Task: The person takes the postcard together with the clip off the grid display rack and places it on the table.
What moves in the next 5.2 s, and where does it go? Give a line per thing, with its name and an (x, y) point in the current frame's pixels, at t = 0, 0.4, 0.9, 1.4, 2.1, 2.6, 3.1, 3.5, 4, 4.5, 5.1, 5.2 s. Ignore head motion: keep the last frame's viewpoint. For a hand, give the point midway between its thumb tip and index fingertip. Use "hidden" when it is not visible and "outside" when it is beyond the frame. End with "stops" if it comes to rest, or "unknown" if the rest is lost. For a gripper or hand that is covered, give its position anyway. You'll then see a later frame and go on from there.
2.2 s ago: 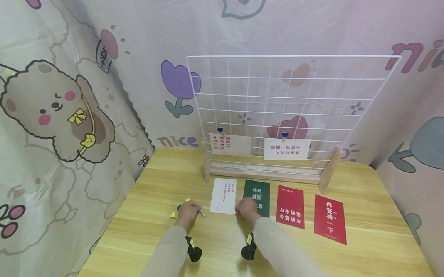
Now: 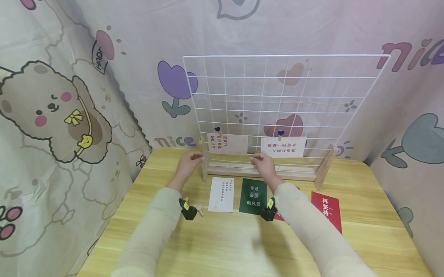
left hand: (198, 157) (202, 145) (206, 133) (212, 128) (214, 126) (215, 126) (216, 126) (215, 128) (215, 129) (212, 129) (208, 133) (209, 135)
right hand: (247, 158) (248, 152) (248, 150) (247, 148) (244, 147) (243, 147) (243, 147) (243, 147) (243, 148) (243, 149) (243, 154) (243, 155)

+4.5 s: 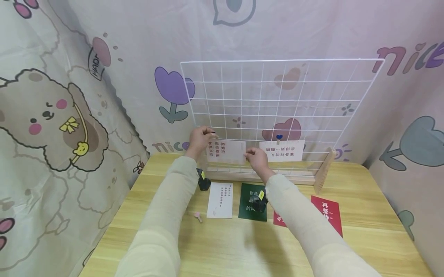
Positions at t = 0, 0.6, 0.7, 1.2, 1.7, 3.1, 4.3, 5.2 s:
white postcard with three short lines of red text: (226, 151) (226, 155) (227, 156) (229, 162) (226, 173) (229, 206) (235, 231) (238, 241)
wooden clip with blue heart: (214, 135) (212, 140) (212, 141) (210, 150) (205, 161) (195, 201) (188, 226) (189, 230)
left hand: (209, 134) (206, 138) (206, 140) (204, 148) (199, 161) (188, 201) (181, 228) (182, 232)
right hand: (241, 154) (241, 159) (242, 160) (244, 167) (242, 177) (245, 209) (251, 234) (255, 245)

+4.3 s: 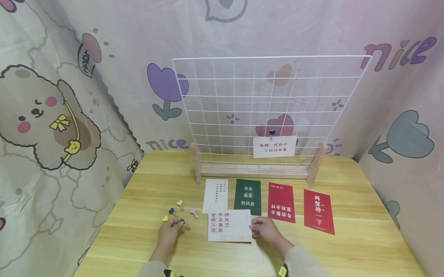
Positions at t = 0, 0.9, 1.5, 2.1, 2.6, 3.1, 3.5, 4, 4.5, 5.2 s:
white postcard with three short lines of red text: (230, 225) (233, 235) stops
left hand: (177, 224) (177, 228) (180, 226) (179, 226) (176, 224) (181, 215) (190, 202) (208, 185) (227, 167) (250, 149)
right hand: (245, 229) (249, 239) (250, 239) (250, 239) (250, 238) (258, 224) (270, 208) (280, 188) (290, 172) (295, 156)

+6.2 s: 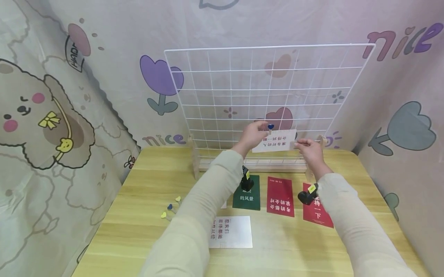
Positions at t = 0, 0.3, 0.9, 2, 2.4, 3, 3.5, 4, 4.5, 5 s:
white postcard with two long lines of red text: (273, 141) (274, 141) (275, 141) (275, 141) (275, 142) (276, 144) (275, 144) (275, 148) (274, 156) (274, 160)
wooden clip with blue heart: (271, 128) (270, 128) (271, 127) (271, 129) (270, 129) (269, 130) (269, 128) (263, 131) (258, 139) (253, 147)
left hand: (266, 127) (268, 126) (268, 126) (268, 126) (267, 127) (265, 128) (265, 126) (260, 130) (253, 136) (249, 146)
right hand: (294, 142) (294, 141) (292, 140) (291, 142) (290, 143) (291, 145) (290, 144) (291, 149) (292, 157) (293, 163)

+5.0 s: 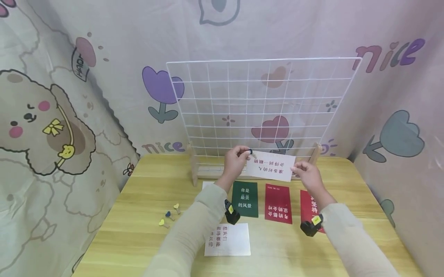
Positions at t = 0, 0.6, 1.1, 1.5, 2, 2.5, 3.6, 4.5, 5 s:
white postcard with two long lines of red text: (271, 166) (271, 177) (272, 188) (273, 198) (273, 206) (274, 216) (283, 238) (287, 243) (289, 243)
wooden clip with blue heart: (250, 153) (242, 170) (232, 184) (228, 195) (218, 207) (208, 220) (188, 238) (176, 242) (176, 241)
left hand: (246, 151) (237, 169) (227, 184) (222, 194) (212, 207) (202, 221) (181, 239) (168, 244) (168, 244)
right hand: (289, 169) (291, 180) (292, 191) (292, 200) (294, 210) (294, 219) (304, 243) (308, 248) (310, 249)

